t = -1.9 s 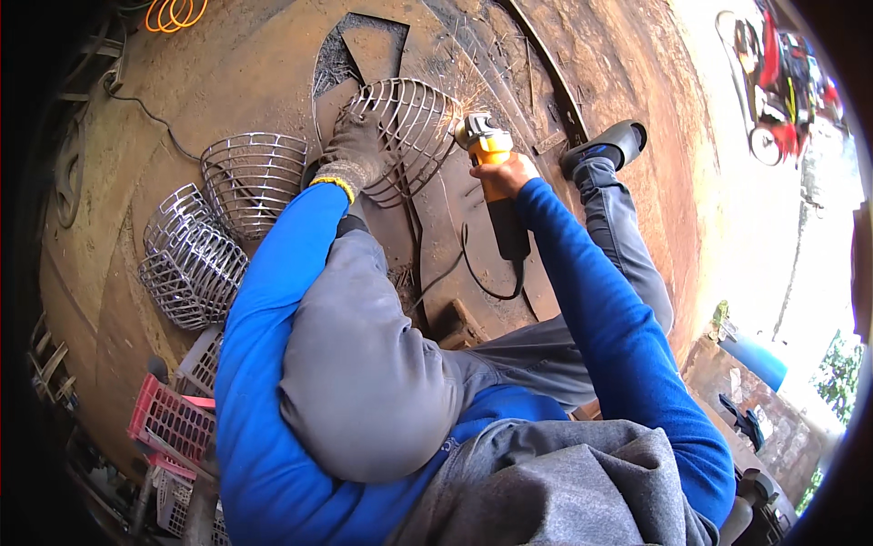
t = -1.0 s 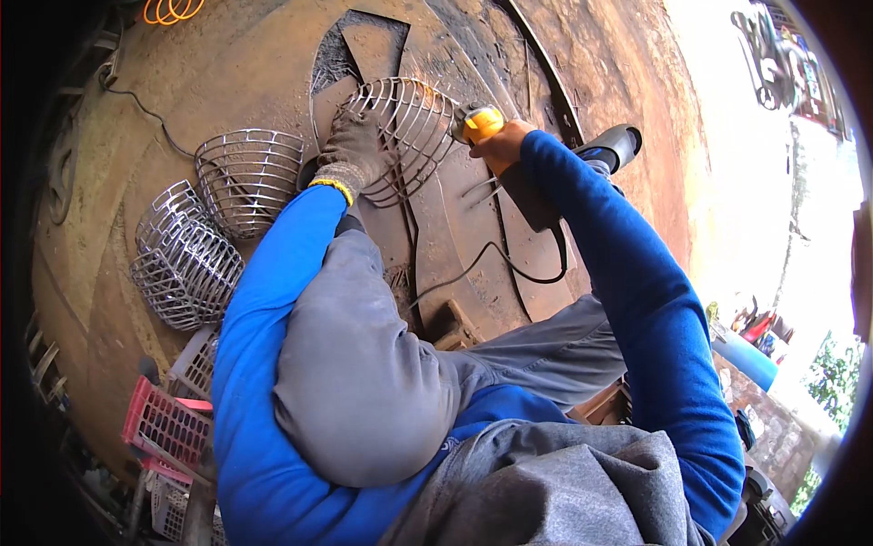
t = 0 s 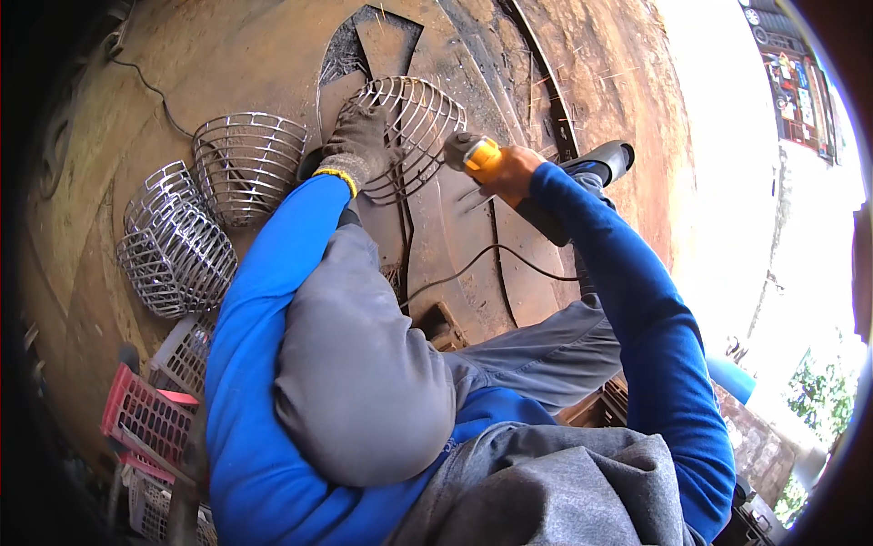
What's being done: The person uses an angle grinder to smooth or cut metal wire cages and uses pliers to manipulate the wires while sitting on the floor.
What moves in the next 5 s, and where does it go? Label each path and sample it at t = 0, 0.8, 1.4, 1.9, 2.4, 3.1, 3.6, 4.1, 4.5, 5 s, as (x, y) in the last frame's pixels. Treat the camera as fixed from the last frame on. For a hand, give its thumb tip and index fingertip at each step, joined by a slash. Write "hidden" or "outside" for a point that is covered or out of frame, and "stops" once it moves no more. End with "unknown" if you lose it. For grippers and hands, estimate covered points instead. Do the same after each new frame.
yellow and black angle grinder: (505, 180) (492, 197) (494, 193) (502, 177) (508, 164) (521, 201) (471, 193) (476, 194) (485, 209) (480, 204)
curved metal wire cage: (401, 138) (403, 137) (402, 135) (405, 138) (402, 135) (399, 124) stops
left hand: (389, 149)/(378, 112) (395, 150)/(377, 108) (389, 150)/(374, 109) (394, 151)/(375, 110) (399, 151)/(375, 108) (402, 133)/(366, 105) (390, 136)/(364, 109) (397, 136)/(370, 116) (371, 111)/(333, 97) (361, 100)/(341, 93)
right hand: (483, 189)/(496, 174) (476, 194)/(477, 189) (474, 185)/(476, 183) (479, 165)/(491, 169) (480, 157)/(496, 159) (508, 193)/(505, 184) (452, 195)/(464, 181) (453, 193)/(461, 180) (468, 209)/(472, 196) (461, 203)/(465, 191)

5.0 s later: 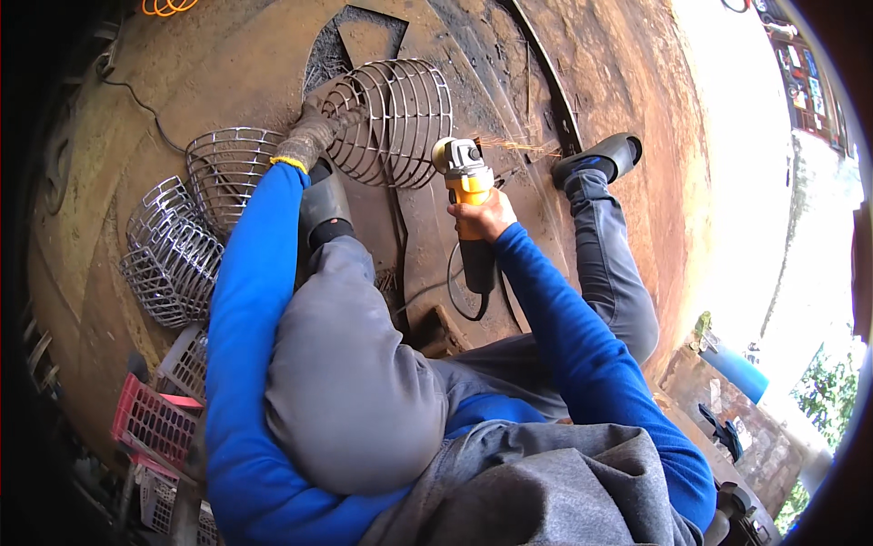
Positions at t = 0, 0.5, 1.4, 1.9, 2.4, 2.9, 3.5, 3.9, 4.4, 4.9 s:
yellow and black angle grinder: (472, 207) (482, 209) (478, 206) (467, 193) (467, 195) (469, 202) (467, 193) (479, 199) (478, 183) (492, 179)
left hand: (346, 104)/(329, 97) (388, 119)/(341, 83) (370, 119)/(328, 88) (343, 132)/(315, 106) (338, 132)/(310, 107) (353, 129)/(314, 104) (340, 131)/(315, 106) (352, 131)/(319, 108) (331, 129)/(309, 104) (351, 129)/(321, 102)
right hand: (450, 208)/(456, 194) (461, 202)/(472, 190) (461, 204)/(463, 193) (449, 195)/(453, 185) (445, 194)/(449, 183) (454, 195)/(456, 183) (452, 187)/(451, 179) (459, 196)/(465, 185) (452, 180)/(468, 171) (466, 182)/(485, 171)

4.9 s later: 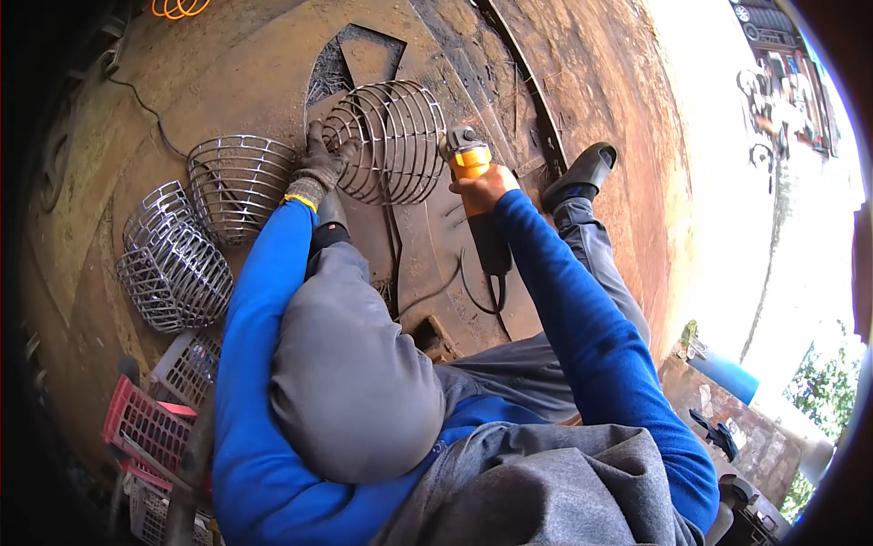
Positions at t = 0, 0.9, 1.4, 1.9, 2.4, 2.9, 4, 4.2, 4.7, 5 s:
yellow and black angle grinder: (477, 191) (490, 188) (486, 178) (487, 213) (481, 206) (481, 203) (470, 219) (462, 208) (469, 213) (456, 208)
left hand: (342, 144)/(313, 117) (351, 147)/(314, 121) (344, 146)/(306, 122) (345, 144)/(308, 122) (348, 144)/(314, 123) (342, 147)/(316, 125) (326, 133)/(317, 128) (326, 136)/(321, 130) (335, 141)/(329, 133) (333, 145)/(325, 136)
right hand: (453, 194)/(471, 184) (472, 194)/(491, 171) (464, 185)/(478, 170) (465, 216)/(484, 197) (470, 217)/(483, 190) (471, 216)/(483, 189) (448, 213)/(448, 202) (450, 202)/(448, 197) (456, 201)/(456, 202) (433, 207)/(444, 194)

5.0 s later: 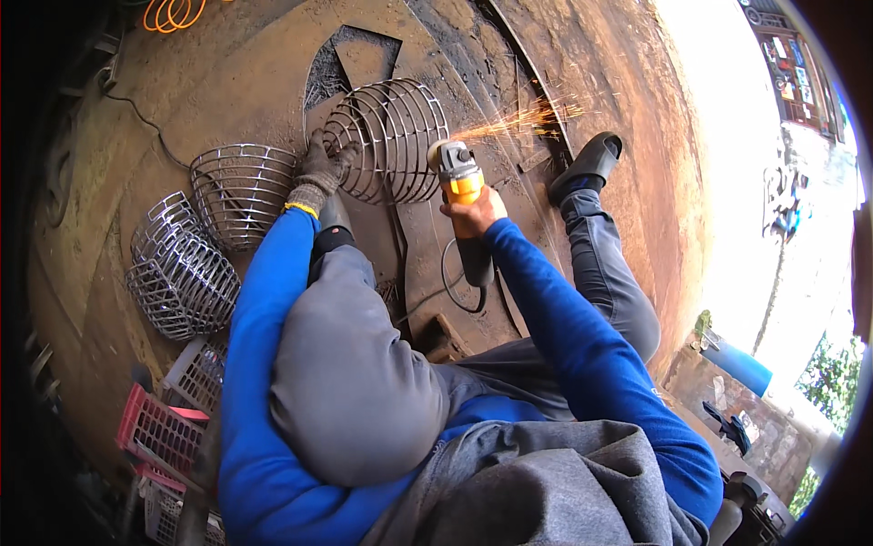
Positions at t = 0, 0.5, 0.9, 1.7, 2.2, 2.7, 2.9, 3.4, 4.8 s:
yellow and black angle grinder: (467, 207) (464, 182) (474, 229) (482, 222) (466, 192) (501, 238) (511, 251) (523, 241) (452, 242)
curved metal wire cage: (386, 141) (373, 136) (382, 140) (391, 143) (385, 142) (413, 145) (390, 138) (370, 139) (380, 127)
left hand: (342, 146)/(335, 137) (336, 144)/(324, 133) (314, 125)/(343, 140) (349, 148)/(330, 127) (333, 148)/(322, 131) (370, 145)/(333, 128) (360, 129)/(326, 97) (395, 60)/(375, 54) (329, 124)/(316, 124)
right hand: (443, 207)/(454, 193) (454, 176)/(457, 174) (464, 219)/(462, 213) (466, 216)/(469, 208) (443, 193)/(450, 182) (477, 233)/(481, 223) (495, 247)/(498, 234) (510, 240)/(509, 228) (433, 248)/(438, 227)

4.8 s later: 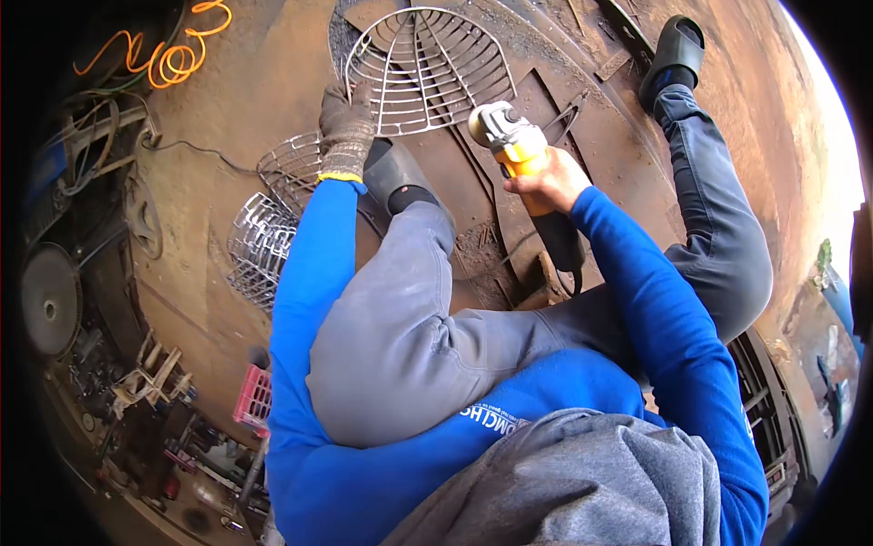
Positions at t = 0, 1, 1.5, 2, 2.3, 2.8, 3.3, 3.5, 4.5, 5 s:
curved metal wire cage: (427, 72) (468, 84) (486, 84) (488, 90) (488, 88) (492, 83) (497, 88) stops
left hand: (372, 88)/(360, 92) (417, 100)/(391, 96) (428, 102)/(407, 85) (430, 107)/(412, 84) (427, 104)/(411, 83) (431, 104)/(411, 81) (439, 104)/(425, 82) (438, 103)/(422, 81) (447, 104)/(432, 81) (443, 101)/(426, 76)
right hand: (508, 188)/(514, 163) (507, 176)/(521, 155) (506, 176)/(520, 153) (507, 174)/(528, 151) (508, 179)/(525, 155) (510, 186)/(526, 165) (507, 186)/(522, 164) (509, 186)/(523, 162) (511, 173)/(532, 155) (507, 186)/(516, 170)

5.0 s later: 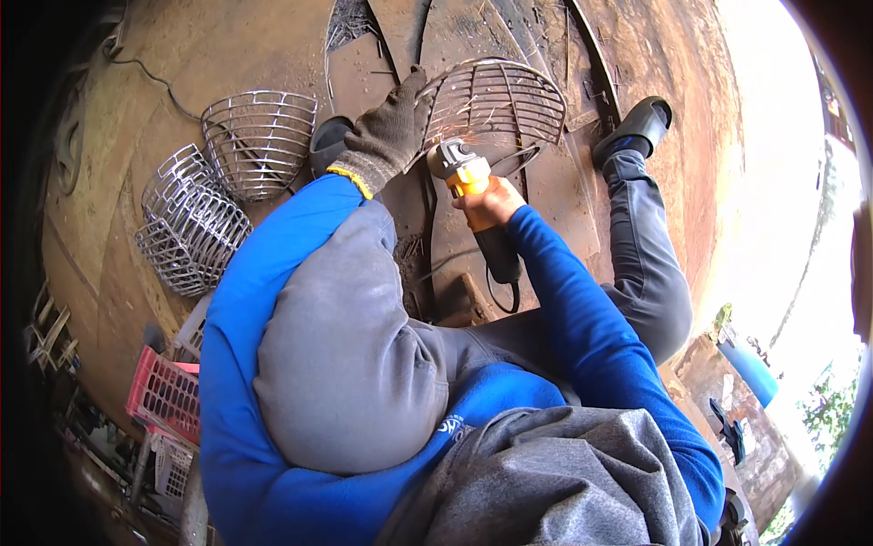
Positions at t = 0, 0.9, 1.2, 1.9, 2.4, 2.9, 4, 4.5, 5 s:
yellow and black angle grinder: (477, 201) (475, 196) (483, 199) (482, 187) (474, 188) (501, 185) (468, 188) (486, 195) (500, 177)
curved metal wire cage: (487, 106) (486, 105) (475, 97) (461, 90) (482, 101) (472, 93) (493, 117) (488, 113) (470, 99)
left hand: (426, 103)/(421, 74) (426, 102)/(418, 72) (414, 96)/(403, 67) (405, 93)/(380, 75) (418, 96)/(406, 65) (415, 88)/(404, 58) (428, 111)/(425, 80) (421, 106)/(418, 73) (408, 96)/(399, 63)
right hand: (454, 204)/(463, 190) (455, 202)/(474, 182) (461, 199)/(478, 184) (463, 189)/(489, 171) (452, 189)/(467, 176) (479, 179)/(493, 170) (442, 179)/(451, 171) (460, 189)/(473, 184) (479, 172)/(505, 161)

